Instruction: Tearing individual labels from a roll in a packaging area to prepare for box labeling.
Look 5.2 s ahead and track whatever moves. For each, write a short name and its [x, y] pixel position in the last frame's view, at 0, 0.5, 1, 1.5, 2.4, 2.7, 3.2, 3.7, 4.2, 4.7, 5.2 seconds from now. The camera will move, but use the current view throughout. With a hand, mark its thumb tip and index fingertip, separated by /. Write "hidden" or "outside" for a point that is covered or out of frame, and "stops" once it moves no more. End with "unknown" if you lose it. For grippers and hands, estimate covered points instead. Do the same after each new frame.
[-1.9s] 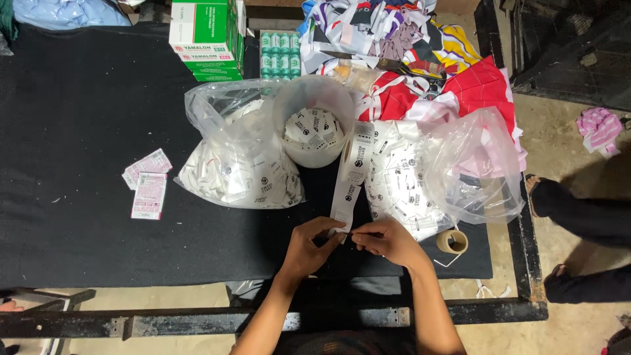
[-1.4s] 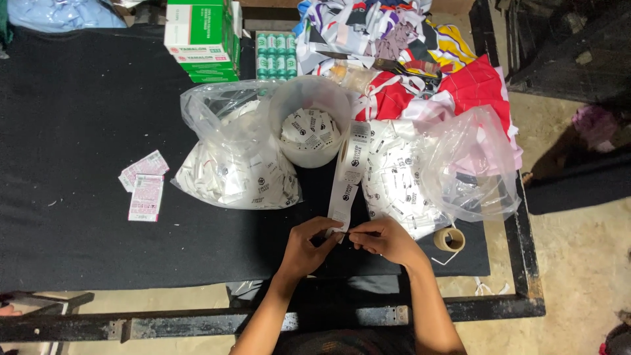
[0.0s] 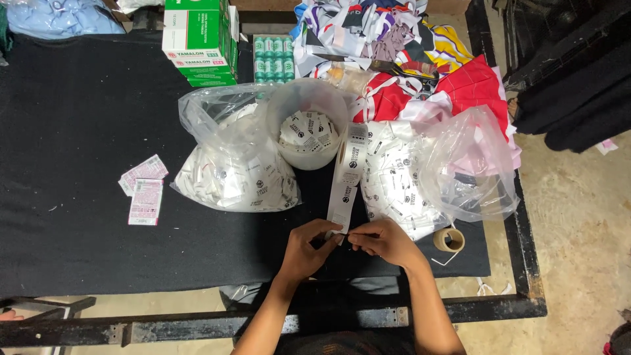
right hand: [352, 238]/[344, 234] [351, 237]/[342, 233] [351, 237]/[342, 234] [352, 237]/[345, 233] [352, 237]/[344, 233] [352, 238]/[343, 235] [351, 239]/[344, 240] [349, 238]/[345, 237] [348, 238]/[346, 238] [348, 238]/[349, 227] [350, 242]/[349, 213]

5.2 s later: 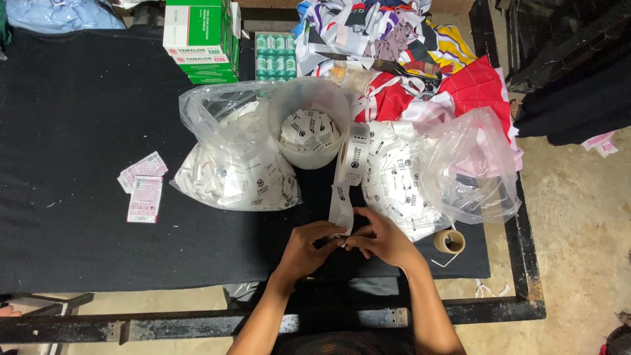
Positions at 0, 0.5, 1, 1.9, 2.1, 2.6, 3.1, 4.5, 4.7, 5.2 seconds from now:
left hand: [342, 238]/[348, 228] [343, 239]/[348, 228] [345, 239]/[349, 227] [344, 238]/[349, 226] [343, 236]/[349, 226] [343, 238]/[349, 230] [347, 238]/[349, 230] [337, 236]/[339, 219] stops
right hand: [350, 242]/[350, 213] [350, 241]/[353, 203] [348, 241]/[351, 202] [343, 238]/[347, 201] [342, 238]/[345, 201] [340, 239]/[342, 201] [336, 237]/[342, 201] [356, 233]/[359, 221] [356, 240]/[357, 222] [346, 235]/[344, 227]

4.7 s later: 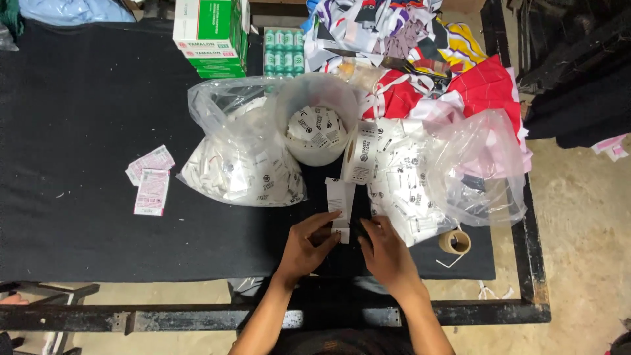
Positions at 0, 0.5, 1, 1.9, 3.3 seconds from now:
roll of white printed labels: [360, 160] [361, 159] [360, 160] [360, 159] [356, 174]
black thread snips: [363, 230] hidden hidden [370, 242] [370, 242]
cut white label piece: hidden hidden hidden [336, 231] [306, 115]
left hand: [340, 236]/[341, 213] [340, 232]/[344, 215] [338, 232]/[345, 216] [333, 223]/[335, 216] [333, 224]/[338, 219]
right hand: [360, 239]/[361, 220] [351, 233]/[349, 225] [348, 225]/[347, 224] [334, 260]/[345, 269] [314, 120]/[306, 115]

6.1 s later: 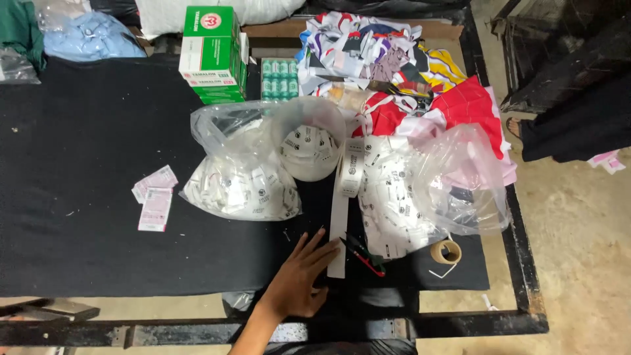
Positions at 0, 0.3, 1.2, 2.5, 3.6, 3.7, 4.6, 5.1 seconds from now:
roll of white printed labels: [350, 173] [350, 173] [347, 184] [345, 188] stops
left hand: [326, 286]/[342, 251] [333, 289]/[338, 252] [326, 273]/[337, 263] [331, 252]/[332, 250] [332, 252]/[335, 244] stops
right hand: [380, 346]/[373, 332] [347, 269]/[337, 259] [338, 273]/[330, 258] [339, 250]/[338, 241] [339, 253]/[335, 244] stops

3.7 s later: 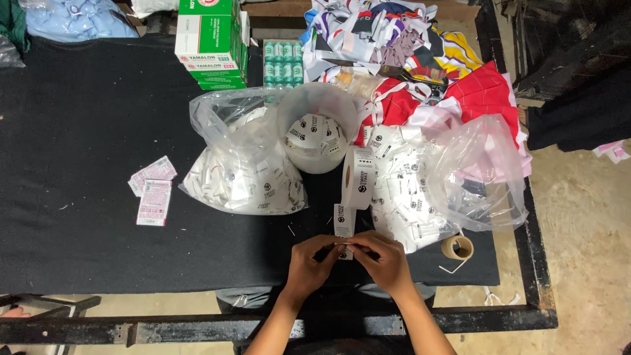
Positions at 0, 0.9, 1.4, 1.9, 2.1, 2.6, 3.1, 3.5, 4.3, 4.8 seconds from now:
black thread snips: [373, 245] [373, 245] [373, 245] [373, 245] [370, 233] [364, 237] [362, 246] [360, 246] stops
right hand: [350, 248]/[346, 240] [350, 248]/[347, 242] [351, 248]/[347, 243] [365, 248]/[368, 229] [372, 244]/[372, 228] [376, 245]/[364, 235] [358, 252]/[355, 254] stops

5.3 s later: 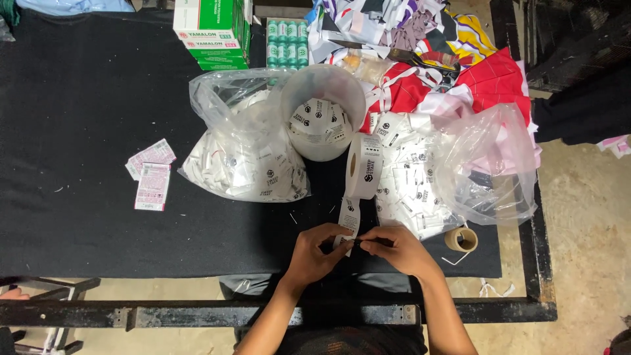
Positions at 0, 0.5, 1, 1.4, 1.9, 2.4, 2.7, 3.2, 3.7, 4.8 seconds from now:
black thread snips: [362, 240] [361, 239] [360, 239] [360, 239] [360, 240] [343, 249] [331, 237] [319, 225] [326, 233] [322, 240]
left hand: [351, 241]/[352, 230] [352, 241]/[352, 230] [353, 241]/[353, 231] [352, 243]/[353, 231] [351, 241]/[352, 230] [353, 259]/[361, 236] [344, 239]/[351, 230] [325, 227]/[331, 214] [325, 234]/[335, 231] [333, 243]/[339, 235]
right hand: [361, 239]/[356, 243] [360, 239]/[354, 242] [360, 240]/[354, 242] [360, 240]/[353, 243] [361, 241]/[355, 243] [354, 251]/[353, 245] [363, 235]/[365, 227] [355, 239]/[349, 230] [352, 241]/[346, 229] [349, 240]/[342, 231]

